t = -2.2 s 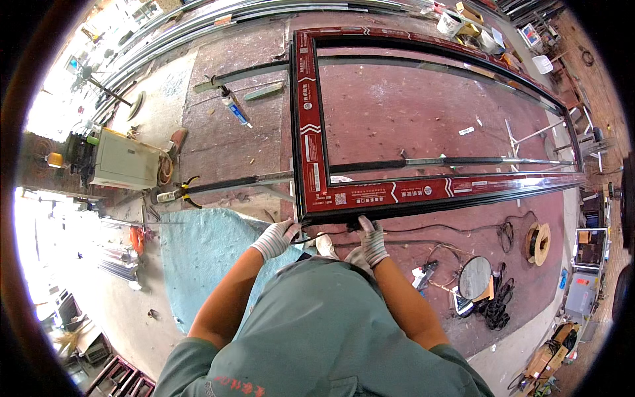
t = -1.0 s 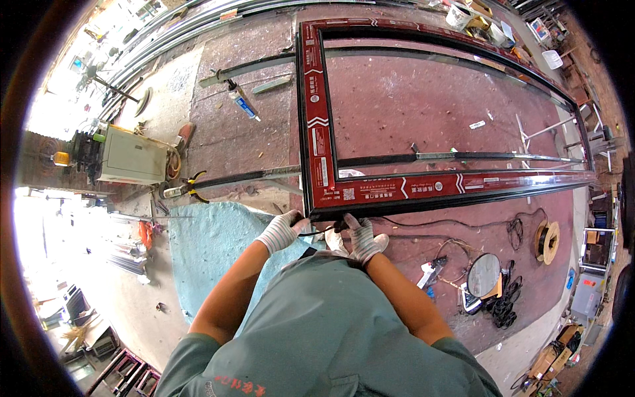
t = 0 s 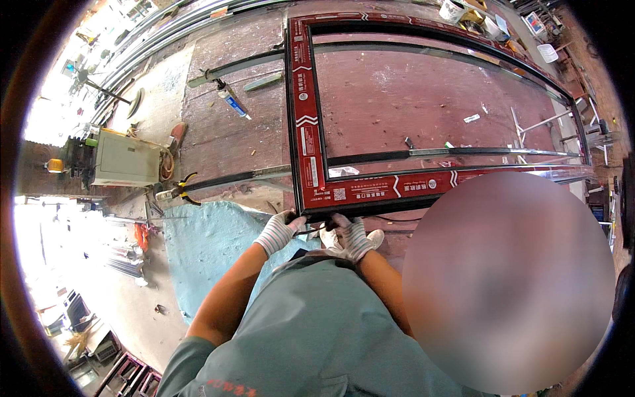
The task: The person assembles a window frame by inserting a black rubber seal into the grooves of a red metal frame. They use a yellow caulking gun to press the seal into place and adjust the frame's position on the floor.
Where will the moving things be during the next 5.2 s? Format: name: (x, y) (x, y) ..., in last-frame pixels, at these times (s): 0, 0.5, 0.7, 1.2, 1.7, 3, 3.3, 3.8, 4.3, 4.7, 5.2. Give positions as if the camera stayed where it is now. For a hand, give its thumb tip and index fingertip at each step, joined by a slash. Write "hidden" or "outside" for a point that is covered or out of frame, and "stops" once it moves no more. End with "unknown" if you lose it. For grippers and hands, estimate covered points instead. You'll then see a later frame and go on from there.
black rubber seal strip: (314, 229) (338, 227) (336, 221) (349, 223) (334, 245) (250, 254) (265, 251) (322, 211) (300, 221) (296, 221) (293, 222)
yellow and black cutting pliers: (178, 191) (178, 191) (178, 191) (178, 191) (182, 185) (225, 236) (257, 234) (273, 186) (277, 185) (292, 186) (296, 190)
left hand: (305, 217)/(302, 219) (306, 215)/(304, 216) (307, 217)/(303, 214) (245, 221)/(230, 216) (188, 184)/(179, 180) (219, 243)/(229, 236) (230, 245)/(247, 238) (298, 220)/(317, 213) (297, 219)/(304, 217) (298, 218)/(297, 219) (294, 222)/(294, 223)
right hand: (336, 215)/(334, 211) (384, 214)/(385, 209) (374, 212)/(377, 201) (389, 231)/(389, 231) (272, 269)/(267, 250) (244, 225)/(234, 221) (271, 230)/(256, 229) (286, 181)/(274, 175) (286, 173)/(267, 187) (296, 172)/(286, 181) (296, 173)/(291, 186)

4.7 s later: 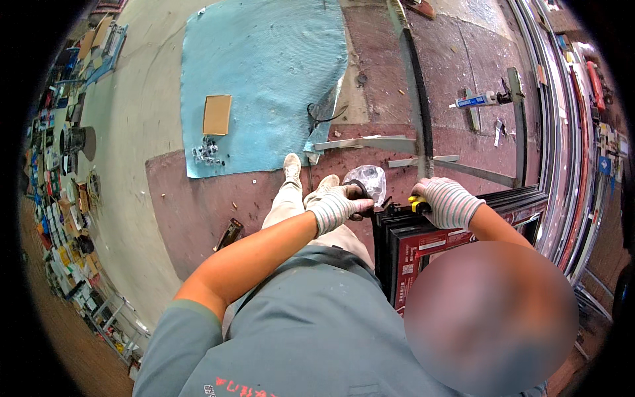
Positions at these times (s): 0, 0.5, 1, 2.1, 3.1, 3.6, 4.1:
yellow and black cutting pliers: (413, 204) (406, 208) (404, 208) (402, 208) stops
left hand: (373, 204)/(368, 196) (373, 206)/(366, 196) (375, 206)/(374, 203) (380, 206)/(376, 204) stops
right hand: (428, 211)/(417, 195) (427, 212)/(411, 199) (425, 212)/(408, 198) (423, 212)/(407, 199) (427, 215)/(406, 202) (425, 214)/(405, 202) (422, 214)/(415, 201)

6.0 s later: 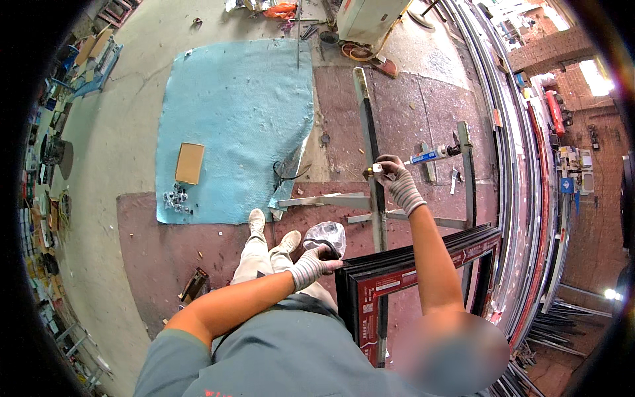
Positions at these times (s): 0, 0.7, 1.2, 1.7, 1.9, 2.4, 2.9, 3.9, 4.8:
black rubber seal strip: (329, 246) (329, 252) (326, 253) (320, 247) (320, 252) (326, 251) (323, 255) (323, 264) (280, 264)
left hand: (343, 262)/(338, 257) (343, 262)/(338, 259) (340, 263)/(330, 249) (324, 264)/(318, 257) (315, 258)/(319, 253) (326, 255)/(330, 245) (325, 251)/(326, 247) (328, 254)/(330, 251) (326, 242)/(328, 241)
right hand: (378, 178)/(377, 164) (384, 175)/(386, 165) (389, 182)/(388, 161) (381, 285)/(384, 271) (323, 304)/(322, 295) (325, 269)/(323, 268) (325, 264)/(326, 263) (327, 281)/(330, 279) (252, 295)/(258, 291)

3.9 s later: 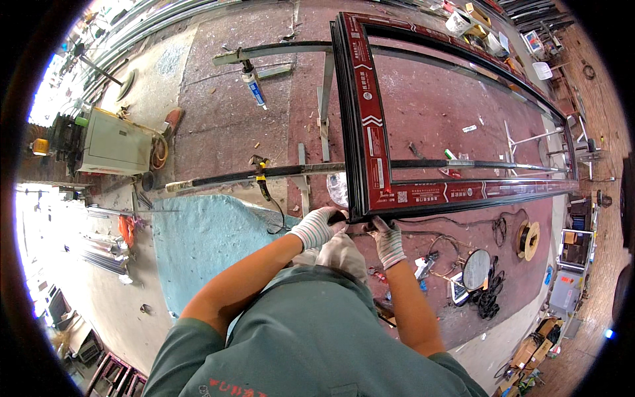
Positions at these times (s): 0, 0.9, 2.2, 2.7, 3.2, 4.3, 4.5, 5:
black rubber seal strip: (355, 224) (355, 257) (255, 337) (196, 314) (246, 219) (86, 193) (111, 155) (119, 77)
left hand: (343, 223)/(341, 218) (333, 220)/(333, 216) (257, 274)/(269, 275) (143, 253)/(176, 276) (160, 55)/(160, 87) (301, 19)/(320, 18) (305, 14)/(322, 12) (321, 21)/(343, 24)
right hand: (374, 219)/(373, 213) (385, 279)/(382, 272) (305, 373)/(297, 352) (221, 333)/(220, 319) (322, 311)/(324, 308) (43, 260)/(49, 267) (62, 235)/(73, 234) (85, 61)/(103, 59)

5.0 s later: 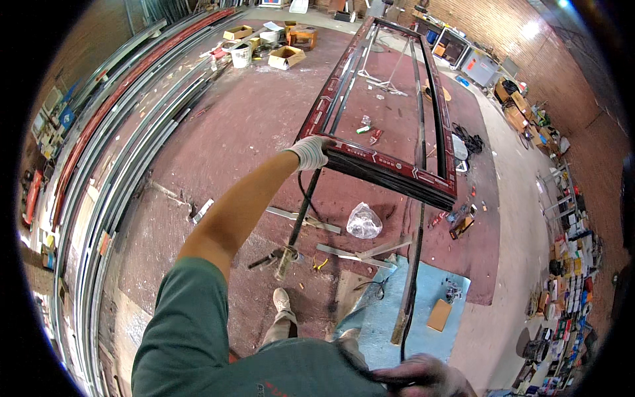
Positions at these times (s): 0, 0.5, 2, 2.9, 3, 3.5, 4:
black rubber seal strip: (357, 365) (358, 290) (309, 258) (415, 312) (420, 307) (455, 256) (455, 171)
left hand: (323, 159)/(335, 145) (257, 209)/(253, 198) (228, 168)/(228, 175) (407, 324)/(417, 312) (409, 315)/(416, 309) (422, 263)/(417, 265) (313, 174)/(294, 169)
right hand: (402, 394)/(377, 375) (242, 286)/(253, 292) (419, 347)/(420, 350) (423, 315)/(427, 307) (424, 314)/(429, 307) (476, 257)/(478, 252) (496, 179)/(497, 175)

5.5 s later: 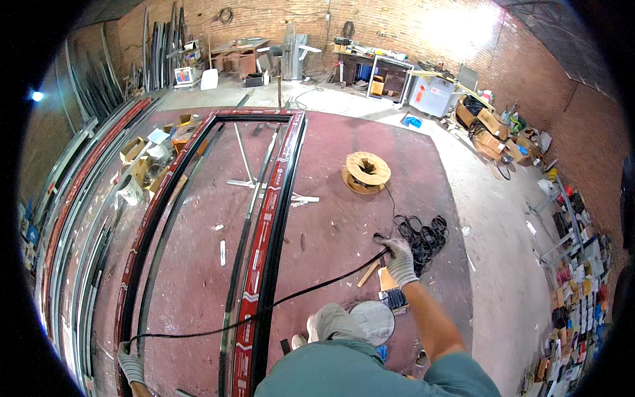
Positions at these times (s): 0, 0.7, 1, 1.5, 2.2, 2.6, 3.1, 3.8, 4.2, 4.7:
black rubber seal strip: (273, 305) (348, 193) (370, 195) (355, 175) (383, 164) (393, 136) (384, 105) (353, 128) (385, 139) (367, 97)
left hand: (133, 337)/(134, 341) (331, 195)/(327, 201) (343, 191)/(338, 199) (304, 175)/(303, 181) (335, 160)/(332, 166) (355, 152)/(352, 153) (351, 148)/(349, 149) (350, 119)/(347, 125) (337, 118)/(335, 123) (320, 111)/(323, 119)
right hand: (392, 253)/(388, 243) (379, 192)/(377, 190) (398, 172)/(396, 174) (399, 172)/(399, 172) (433, 153)/(436, 158) (425, 119)/(429, 121) (391, 83)/(389, 81) (365, 134)/(362, 136) (435, 133)/(438, 137) (389, 86)/(388, 87)

